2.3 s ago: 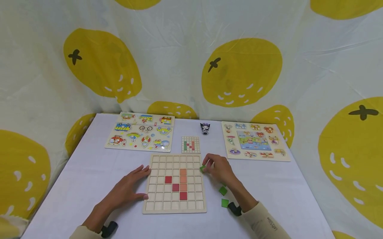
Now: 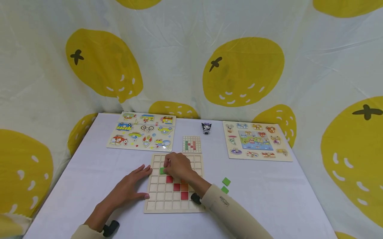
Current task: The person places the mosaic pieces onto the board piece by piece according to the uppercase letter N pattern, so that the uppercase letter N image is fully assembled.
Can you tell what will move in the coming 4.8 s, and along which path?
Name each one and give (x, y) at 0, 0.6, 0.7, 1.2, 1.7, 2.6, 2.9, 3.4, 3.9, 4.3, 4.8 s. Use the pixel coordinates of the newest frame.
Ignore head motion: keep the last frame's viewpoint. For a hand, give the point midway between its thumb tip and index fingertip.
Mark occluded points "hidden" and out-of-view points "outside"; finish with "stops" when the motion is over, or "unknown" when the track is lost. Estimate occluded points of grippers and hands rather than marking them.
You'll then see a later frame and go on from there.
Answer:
green square mosaic tile: (225, 190) (225, 190) (225, 190) (225, 190) (225, 190) (225, 190) (225, 190) (222, 189) (221, 188) (216, 185) (202, 181)
right hand: (167, 170) (167, 172) (167, 172) (177, 170) (192, 174) (218, 182) (224, 187) (225, 188) (224, 190) (220, 186) (206, 181)

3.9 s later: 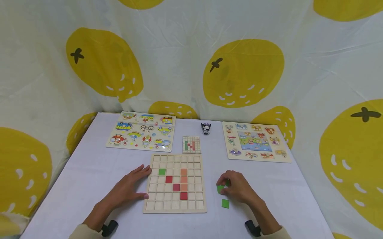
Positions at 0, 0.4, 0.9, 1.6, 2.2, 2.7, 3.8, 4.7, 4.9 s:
green square mosaic tile: (220, 189) (215, 185) (201, 181) (180, 179) (166, 178) (161, 179) stops
right hand: (223, 190) (219, 186) (205, 181) (185, 179) (171, 178) (165, 179) (181, 175) (224, 179) (230, 181)

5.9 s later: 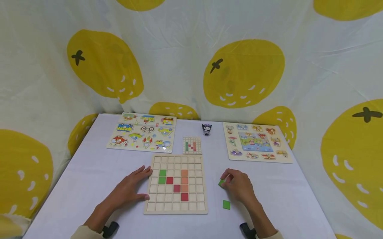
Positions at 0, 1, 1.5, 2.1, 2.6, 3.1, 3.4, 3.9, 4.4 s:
green square mosaic tile: (222, 183) (193, 188) (178, 191) (165, 189) (162, 189) stops
right hand: (227, 183) (197, 189) (183, 192) (170, 188) (167, 188) (166, 188) (170, 187) (190, 189) (214, 197)

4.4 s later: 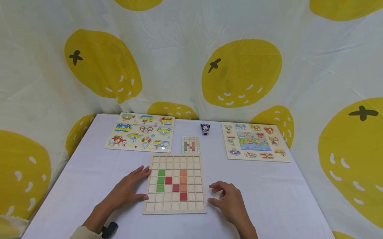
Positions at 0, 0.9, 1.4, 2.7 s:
green square mosaic tile: (224, 203) (220, 202) (214, 198) (165, 197)
right hand: (212, 196) (225, 205) (218, 200) (172, 197)

